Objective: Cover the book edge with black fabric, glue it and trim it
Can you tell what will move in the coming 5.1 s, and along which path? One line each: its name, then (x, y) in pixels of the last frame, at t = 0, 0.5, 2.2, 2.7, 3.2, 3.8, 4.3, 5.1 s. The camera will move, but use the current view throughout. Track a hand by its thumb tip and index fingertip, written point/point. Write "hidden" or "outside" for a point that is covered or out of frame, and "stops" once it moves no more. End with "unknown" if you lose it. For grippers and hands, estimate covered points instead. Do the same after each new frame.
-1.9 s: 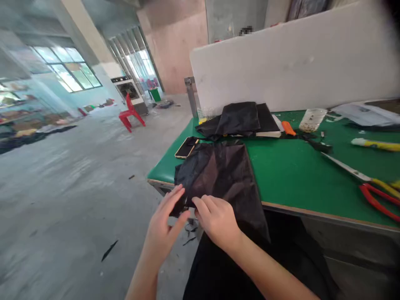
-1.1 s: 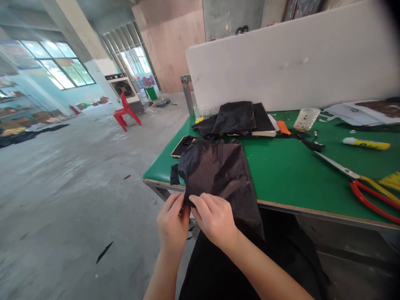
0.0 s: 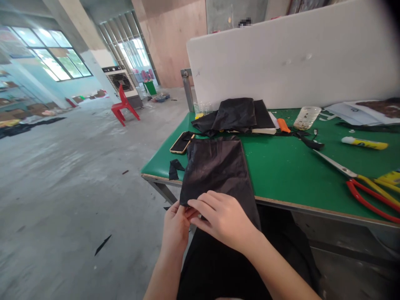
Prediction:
black fabric sheet: (216, 171) (216, 173) (205, 173) (206, 172) (209, 170) (209, 175) (207, 170) (201, 184)
right hand: (193, 217)/(191, 205) (216, 209)/(210, 204) (218, 205)/(210, 206) (216, 206)/(210, 206) (200, 225)/(193, 202) (238, 216)/(229, 198) (237, 215)/(222, 199) (179, 162)/(186, 169)

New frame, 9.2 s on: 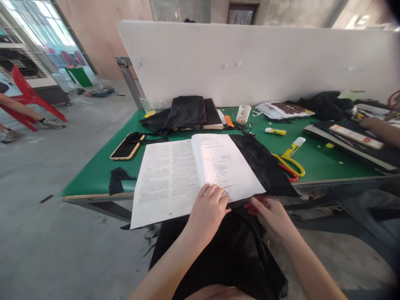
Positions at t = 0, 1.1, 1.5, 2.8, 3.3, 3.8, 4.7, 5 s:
black fabric sheet: (266, 167) (256, 160) (260, 161) (267, 164) (265, 162) (264, 161) (262, 160) (254, 155)
left hand: (229, 207)/(232, 200) (230, 213)/(230, 201) (235, 210)/(234, 203) (223, 197)/(231, 196) (222, 197)/(234, 192) (243, 195)/(242, 211) (237, 189)/(243, 202) (238, 189)/(242, 201)
right hand: (249, 198)/(249, 204) (277, 183)/(266, 164) (283, 183)/(279, 184) (266, 217)/(259, 213) (242, 189)/(242, 195) (241, 188)/(247, 198) (261, 182)/(264, 187) (263, 185)/(258, 174)

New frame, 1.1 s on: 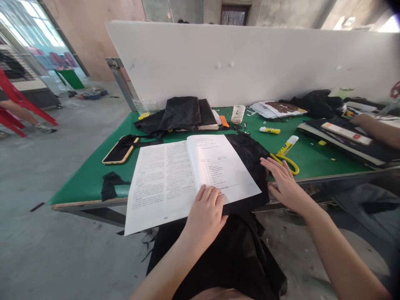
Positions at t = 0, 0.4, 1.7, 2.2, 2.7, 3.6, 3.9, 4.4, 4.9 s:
black fabric sheet: (251, 160) (256, 161) (262, 163) (260, 161) (259, 160) (257, 160) (248, 155) (250, 160) (235, 151)
book with white printed pages: (193, 178) (193, 177) (193, 176) (193, 175) (192, 175) (192, 176) (192, 176) (192, 177) (183, 176)
left hand: (226, 214)/(226, 203) (231, 212)/(230, 204) (219, 198)/(227, 197) (218, 199)/(230, 193) (239, 195)/(238, 211) (233, 190)/(240, 202) (235, 190)/(239, 201) (234, 189)/(236, 202) (222, 185)/(221, 199)
right hand: (272, 182)/(261, 164) (278, 182)/(274, 182) (262, 216)/(256, 213) (238, 190)/(238, 195) (237, 188)/(244, 198) (257, 181)/(260, 186) (258, 184)/(254, 174) (272, 189)/(274, 180) (231, 178)/(229, 165)

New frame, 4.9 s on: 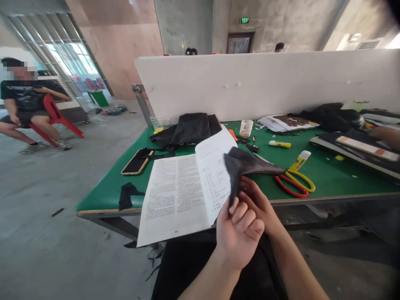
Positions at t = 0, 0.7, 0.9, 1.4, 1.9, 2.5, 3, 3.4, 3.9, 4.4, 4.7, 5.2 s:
black fabric sheet: (244, 167) (154, 182) (155, 187) (163, 186) (161, 184) (161, 186) (164, 183) (165, 178) (165, 180) (163, 191) (161, 195) (160, 201)
book with white printed pages: (195, 190) (166, 206) (163, 208) (169, 210) (166, 209) (165, 207) (165, 207) (165, 207) (165, 207) (167, 208) stops
left hand: (232, 200)/(232, 216) (183, 210)/(200, 229) (184, 214)/(200, 230) (182, 222)/(196, 247) (178, 219)/(185, 260) (169, 215)/(174, 216) (169, 210)/(174, 213) (172, 209)/(176, 208) (172, 207)/(174, 208) (163, 220)/(160, 215) (157, 232)/(155, 223) (156, 231)/(149, 222)
right hand: (241, 194)/(238, 180) (155, 168)/(149, 165) (172, 171)/(166, 166) (192, 222)/(188, 205) (196, 215)/(186, 208) (195, 218)/(181, 211) (190, 238)/(190, 206) (199, 218)/(189, 199) (199, 215)/(186, 201) (191, 223)/(173, 215) (189, 228)/(171, 223) (168, 169)/(165, 156)

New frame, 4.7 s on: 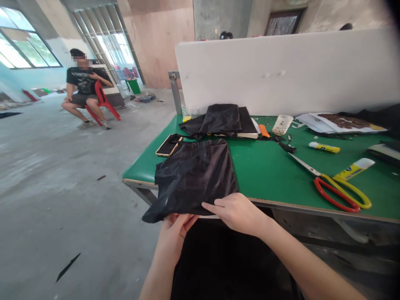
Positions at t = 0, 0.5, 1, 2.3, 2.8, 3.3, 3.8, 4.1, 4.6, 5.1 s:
left hand: (192, 208)/(188, 201) (190, 207)/(183, 199) (187, 207)/(181, 203) (191, 207)/(185, 199) (189, 209)/(186, 206) (187, 215)/(187, 216) (178, 212)/(180, 215) (179, 210)/(179, 217) (178, 212)/(177, 216) (178, 211)/(174, 222)
right hand: (219, 212)/(203, 204) (204, 154)/(201, 142) (178, 157)/(188, 147) (202, 194)/(194, 181) (214, 215)/(199, 205) (210, 217)/(198, 211) (210, 217)/(198, 212) (210, 218)/(198, 213) (207, 215)/(195, 208) (189, 216)/(181, 207)

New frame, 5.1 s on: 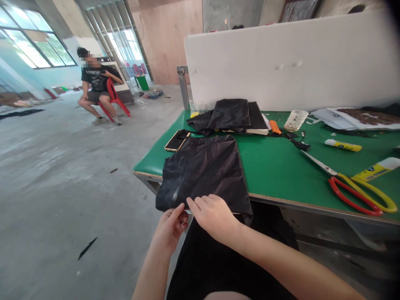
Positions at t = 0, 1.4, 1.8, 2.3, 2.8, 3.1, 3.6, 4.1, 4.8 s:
right hand: (197, 209)/(190, 200) (184, 208)/(183, 211) (185, 203)/(185, 208) (186, 201)/(182, 199) (184, 205)/(180, 202) (182, 206)/(180, 204) (184, 206)/(185, 213) (181, 208)/(183, 212) (182, 209)/(180, 209)

